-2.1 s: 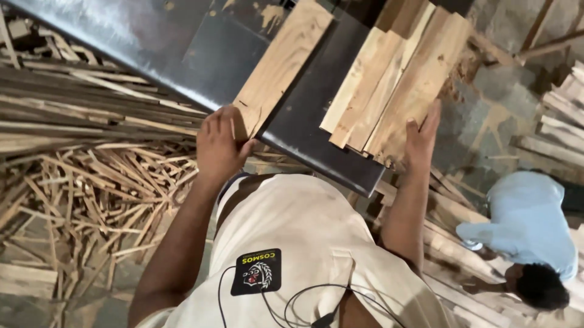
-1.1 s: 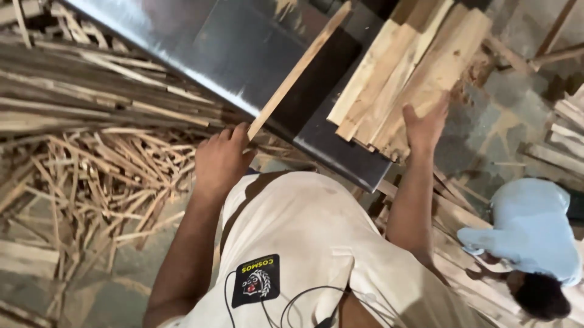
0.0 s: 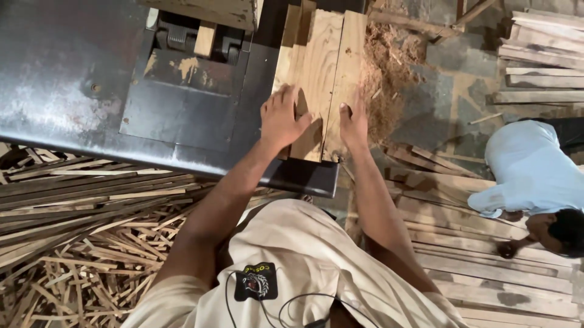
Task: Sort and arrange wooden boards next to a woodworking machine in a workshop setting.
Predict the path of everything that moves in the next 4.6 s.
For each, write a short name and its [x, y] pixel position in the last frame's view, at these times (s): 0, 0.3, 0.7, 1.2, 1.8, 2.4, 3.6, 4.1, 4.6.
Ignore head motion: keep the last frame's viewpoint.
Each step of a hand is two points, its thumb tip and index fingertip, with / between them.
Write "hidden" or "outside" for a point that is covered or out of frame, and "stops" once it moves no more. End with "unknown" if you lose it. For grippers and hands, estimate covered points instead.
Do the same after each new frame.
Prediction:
narrow pale wooden strip: [206, 36] [206, 36] [193, 62] [193, 127] [193, 125] [275, 68] [300, 71] stops
left hand: [309, 116]/[294, 85] [309, 102]/[288, 70] [238, 102]/[221, 80] [185, 196]/[162, 187] [181, 191]/[166, 183] [262, 112]/[255, 95] [136, 271]/[113, 216] unknown
right hand: [343, 104]/[359, 83] [344, 103]/[360, 84] [344, 104]/[359, 85] [341, 102]/[361, 83] [341, 101]/[360, 83] [340, 102]/[357, 86] [510, 179]/[510, 169] unknown

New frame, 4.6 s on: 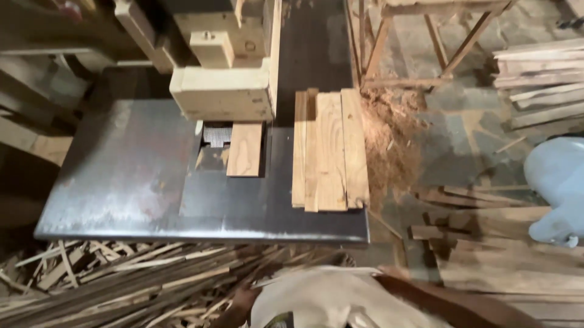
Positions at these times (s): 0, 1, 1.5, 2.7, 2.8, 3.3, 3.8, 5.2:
wide board with dark notches along one edge: [245, 146] [232, 181] [222, 193] [215, 198] [221, 202] [300, 132] [326, 82] hidden
wide board with dark swirling grain: hidden hidden hidden hidden hidden hidden [246, 125] [241, 177]
left hand: outside [225, 215]/[218, 201] [245, 256]/[218, 240] [226, 277]/[214, 274] [225, 282]/[220, 280] [286, 191]/[291, 181] [315, 104]/[317, 104] [253, 236]/[227, 220]
right hand: [386, 301]/[385, 298] [388, 174]/[386, 164] [324, 211]/[326, 201] [270, 246]/[268, 241] [284, 244]/[282, 239] [337, 234]/[335, 229] [353, 239]/[349, 239] [297, 229]/[295, 227]

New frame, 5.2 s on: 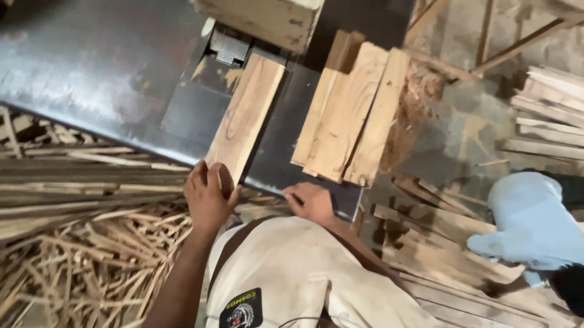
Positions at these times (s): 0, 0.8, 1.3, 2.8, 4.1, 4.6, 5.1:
wide board with dark swirling grain: [245, 118] [261, 145] [244, 143] [262, 167] hidden hidden hidden
left hand: [239, 185]/[216, 161] [220, 216]/[216, 207] [211, 216]/[201, 208] [211, 227]/[217, 225] [311, 180]/[318, 168] unknown
right hand: [287, 195]/[286, 192] [338, 125]/[360, 98] [360, 116]/[394, 93] [386, 149]/[410, 137] [373, 176]/[395, 162] [369, 179]/[387, 167] [344, 178]/[378, 168]

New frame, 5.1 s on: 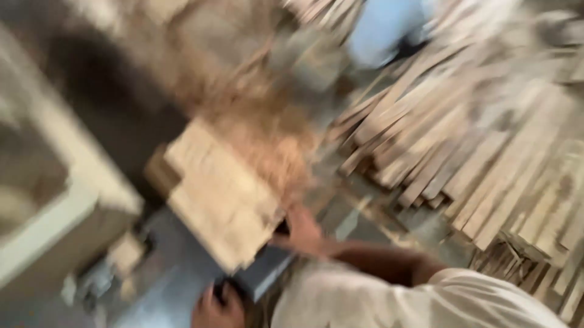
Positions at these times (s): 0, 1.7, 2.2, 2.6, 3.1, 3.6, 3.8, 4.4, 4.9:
wide board with dark notches along one edge: hidden hidden hidden hidden [64, 277] [64, 277] [64, 277] [111, 322] outside
medium-width pale grained board: [125, 253] hidden [190, 278] [187, 271] [189, 212] [174, 181] [179, 200] stops
right hand: [271, 240]/[282, 197] [262, 235]/[266, 201] [257, 203]/[260, 174] [259, 203]/[265, 173] [258, 205]/[262, 174] [255, 198]/[257, 171] [255, 197]/[257, 172] [254, 192]/[252, 168] [249, 173]/[248, 154]

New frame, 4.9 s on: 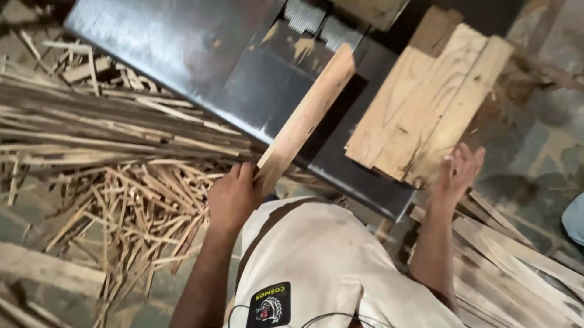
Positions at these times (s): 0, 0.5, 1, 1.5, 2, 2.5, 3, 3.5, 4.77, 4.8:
wide board with dark notches along one edge: [306, 118] [324, 105] [332, 133] [455, 117] [452, 100] stops
wide board with dark swirling grain: hidden [348, 36] [348, 36] [348, 36] [309, 84] [322, 105] [335, 95] [363, 102] [417, 80] [417, 79]
left hand: [261, 178]/[253, 170] [276, 179]/[271, 163] [280, 179]/[284, 156] [412, 161]/[412, 131] [286, 150]/[267, 117] [265, 166]/[260, 151] [276, 164]/[272, 139] [315, 153]/[318, 120] [377, 165]/[395, 130] [377, 166]/[394, 132]
right hand: [453, 156]/[473, 147] [428, 140]/[464, 124] [432, 151]/[470, 135] [490, 161]/[482, 132] [438, 138]/[466, 116] [449, 130]/[482, 110] [453, 129]/[487, 108] [439, 133]/[474, 118] [439, 127]/[472, 109] [439, 127]/[472, 109]

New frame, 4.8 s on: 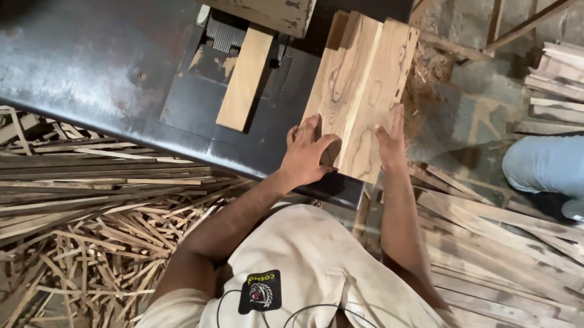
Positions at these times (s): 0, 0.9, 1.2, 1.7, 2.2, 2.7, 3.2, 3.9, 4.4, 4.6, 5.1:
wide board with dark swirling grain: [345, 89] [326, 101] stops
smooth yellowish board: [244, 79] [234, 97] [222, 118] [227, 137] [256, 134] [341, 120] [390, 100] [390, 101] [378, 102] [370, 110] [375, 113]
narrow wooden strip with dark streaks: hidden hidden hidden hidden [265, 70] [265, 70] [233, 82] [202, 141] [222, 129] [256, 122] [310, 94]
left hand: [331, 172]/[336, 138] [230, 164]/[198, 139] [214, 183]/[194, 175] [204, 197]/[188, 185] [240, 184]/[226, 162] [313, 160]/[306, 131] [242, 130]/[215, 111] [202, 203]/[188, 197] [219, 191]/[209, 169] [244, 177]/[239, 152] [299, 133]/[294, 112]
right hand: [376, 126]/[399, 105] [381, 124]/[401, 100] [375, 122]/[394, 96] [382, 121]/[403, 97] [380, 136]/[398, 115] [380, 135]/[406, 114] [384, 121]/[399, 107] [383, 109]/[416, 86] [360, 124]/[396, 99] [354, 129]/[392, 107] [371, 132]/[390, 109]

